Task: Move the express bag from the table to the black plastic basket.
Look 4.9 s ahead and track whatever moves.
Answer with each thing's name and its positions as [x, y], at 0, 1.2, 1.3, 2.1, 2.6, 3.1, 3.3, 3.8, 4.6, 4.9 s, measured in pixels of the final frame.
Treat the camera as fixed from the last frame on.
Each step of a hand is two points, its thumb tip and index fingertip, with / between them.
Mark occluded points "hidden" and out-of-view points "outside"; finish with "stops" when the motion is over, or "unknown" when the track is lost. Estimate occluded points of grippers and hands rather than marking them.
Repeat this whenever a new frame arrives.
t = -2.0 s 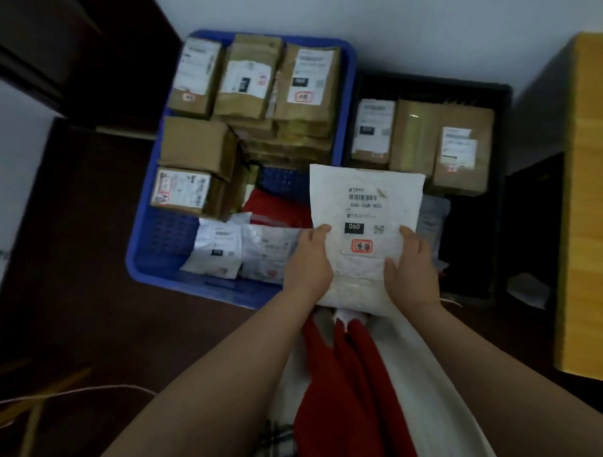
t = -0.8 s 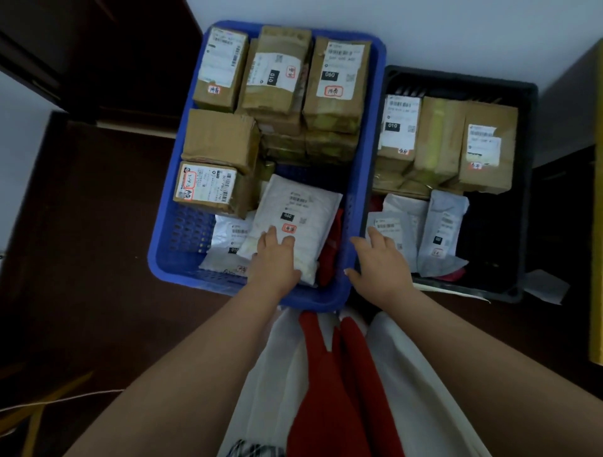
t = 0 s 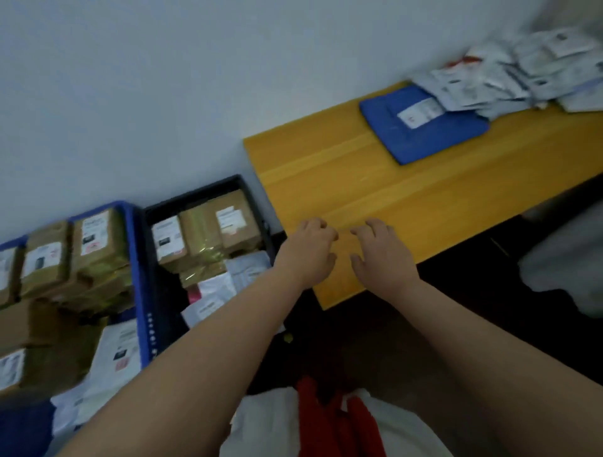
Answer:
blue express bag: [422, 121] [422, 121] [422, 121] [414, 139] [368, 201] [364, 239] [364, 244] [368, 247] [330, 253] [276, 275]
left hand: [335, 249]/[335, 231] [416, 196]/[412, 180] [423, 185]/[418, 167] [415, 185]/[408, 177] [393, 242]/[390, 242] [353, 287]/[352, 253] [352, 274]/[350, 255] [348, 269]/[308, 234] [319, 286]/[278, 259] [254, 308]/[219, 282]
right hand: [349, 251]/[353, 225] [437, 202]/[440, 185] [445, 193]/[447, 176] [437, 175]/[435, 150] [409, 232]/[387, 226] [414, 266]/[395, 268] [413, 265]/[396, 269] [406, 259]/[415, 228] [364, 255]/[360, 222] [301, 274]/[302, 240]

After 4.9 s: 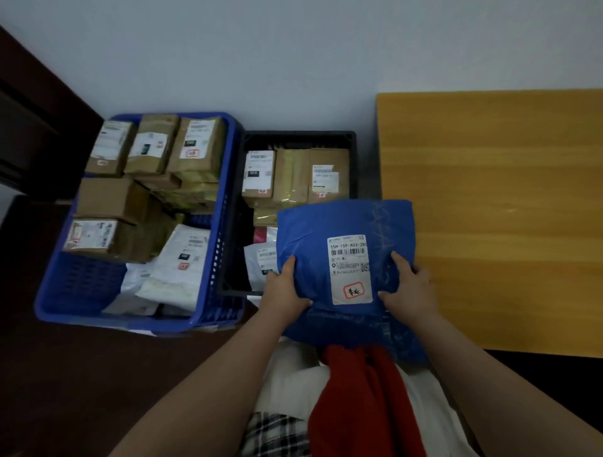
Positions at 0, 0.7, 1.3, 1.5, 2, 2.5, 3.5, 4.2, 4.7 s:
blue express bag: [349, 275] [285, 273] [292, 259] [293, 257] [290, 252] [300, 254] stops
left hand: [313, 300]/[289, 253] [255, 285]/[244, 255] [271, 287]/[276, 246] [269, 281]/[278, 244] [266, 277]/[272, 252] [277, 242]/[291, 212] outside outside outside
right hand: [378, 291]/[395, 252] [305, 279]/[325, 258] [303, 291]/[306, 248] [310, 287]/[308, 249] [311, 282]/[313, 259] [316, 255]/[331, 226] outside outside outside

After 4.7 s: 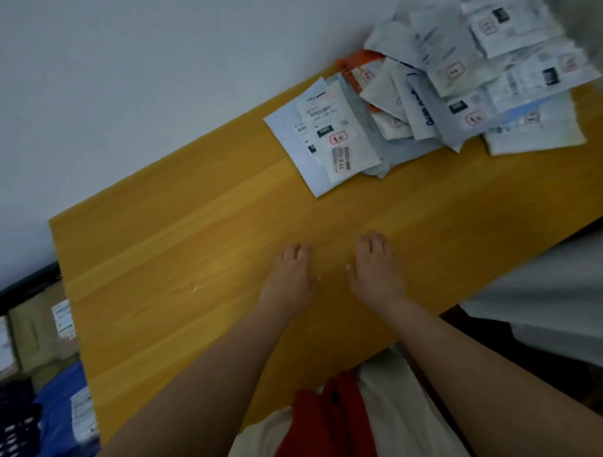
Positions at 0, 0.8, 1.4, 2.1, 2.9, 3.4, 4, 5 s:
narrow white express bag marked 060: [336, 133] [326, 138] [255, 239] [200, 337] [253, 312] [201, 313] [159, 347] [77, 415]
pale blue-grey express bag marked 010: [301, 141] [293, 133] [204, 242] [71, 388] outside outside outside outside
left hand: [318, 273]/[308, 241] [339, 200]/[313, 175] [252, 319]/[240, 278] [170, 395]/[170, 370] [234, 377]/[225, 343] [198, 380]/[163, 349] [139, 400]/[111, 364] outside/[48, 438]
right hand: [348, 260]/[360, 229] [337, 195]/[336, 159] [265, 298]/[261, 262] [223, 374]/[227, 341] [265, 344]/[275, 329] [227, 342]/[239, 307] [157, 383]/[177, 328] [89, 453]/[98, 429]

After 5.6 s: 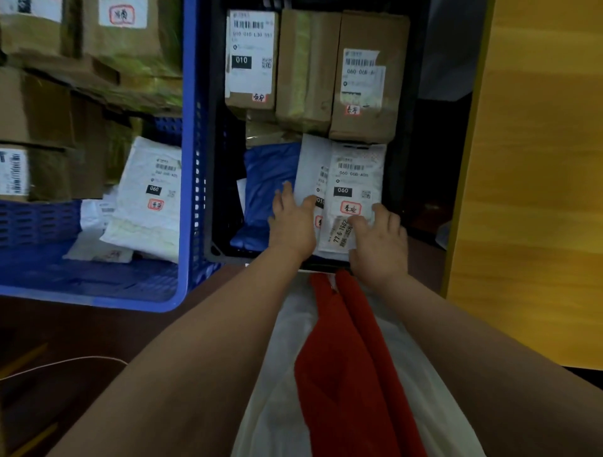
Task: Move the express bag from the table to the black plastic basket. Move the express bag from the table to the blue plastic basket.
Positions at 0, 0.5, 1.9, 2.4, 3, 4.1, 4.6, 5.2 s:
narrow white express bag marked 060: [352, 198] [351, 196] hidden hidden hidden hidden hidden [389, 220]
pale blue-grey express bag marked 010: [315, 188] [312, 192] [406, 222] stops
left hand: [303, 228]/[311, 196] [319, 251]/[321, 225] outside outside outside outside outside outside
right hand: [355, 247]/[353, 217] [331, 248]/[330, 226] outside outside outside outside outside outside

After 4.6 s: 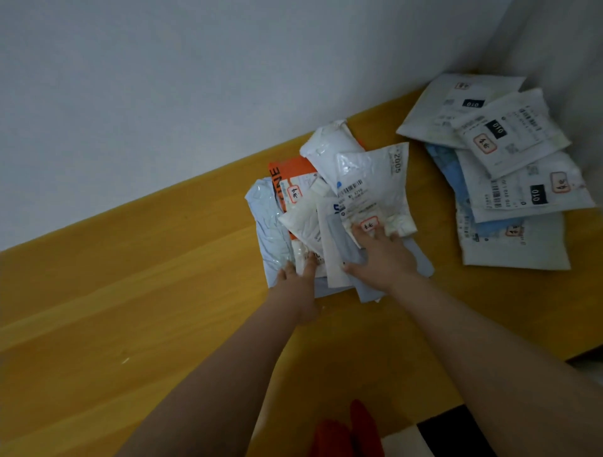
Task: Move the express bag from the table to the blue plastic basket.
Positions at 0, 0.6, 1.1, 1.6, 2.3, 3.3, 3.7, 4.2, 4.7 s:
crinkled white express bag marked 2005: [375, 191] [220, 344] [189, 390] [185, 391] [112, 366] [135, 370] [148, 373] [150, 374] [144, 380]
small white express bag marked 2013: [331, 149] [187, 279] [146, 324] [149, 345] [149, 345] [162, 325] [170, 365] [160, 388] [192, 416]
bunch of grey, white and orange express bags: [318, 231] [197, 346] [186, 390] [209, 390] stops
left hand: [323, 305]/[310, 250] [197, 440]/[193, 371] [171, 452]/[168, 397] [186, 424]/[176, 389] [93, 393]/[80, 370] [115, 403]/[104, 376] [129, 404]/[121, 376] [129, 403]/[118, 378] [113, 405]/[112, 374]
right hand: [340, 263]/[354, 219] [214, 414]/[225, 361] [241, 434]/[265, 395] [238, 423]/[244, 380] [231, 364]/[241, 330] [220, 311]/[227, 292] [252, 334]/[253, 327] [251, 353]/[249, 347] [240, 332]/[245, 299]

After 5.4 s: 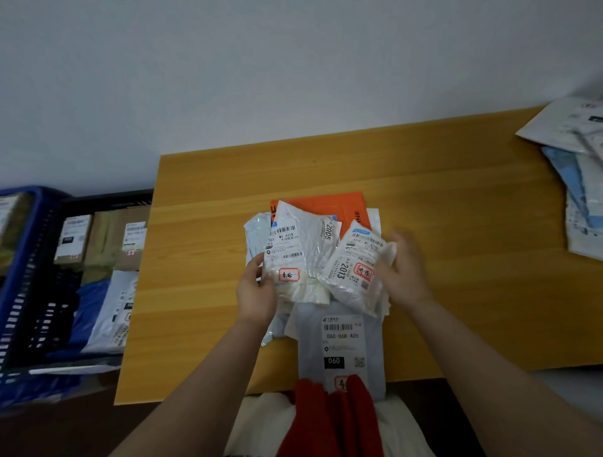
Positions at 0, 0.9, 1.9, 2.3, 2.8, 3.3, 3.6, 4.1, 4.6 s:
crinkled white express bag marked 2005: [300, 253] [313, 251] [304, 213] [234, 223] [75, 270] [23, 291] [14, 299] [6, 315] outside
small white express bag marked 2013: [356, 268] [360, 252] [351, 207] [290, 215] [93, 264] [52, 278] [52, 268] [10, 271] outside
left hand: [268, 270]/[265, 251] [300, 269]/[296, 260] [275, 236]/[283, 230] [205, 253]/[209, 245] [61, 293]/[64, 283] [14, 317]/[13, 310] outside outside/[11, 312] outside
right hand: [376, 256]/[387, 232] [353, 267]/[362, 251] [343, 239]/[358, 219] [304, 242]/[317, 219] [145, 280]/[170, 253] [110, 290]/[134, 272] [107, 282]/[129, 264] [71, 284]/[98, 264] outside

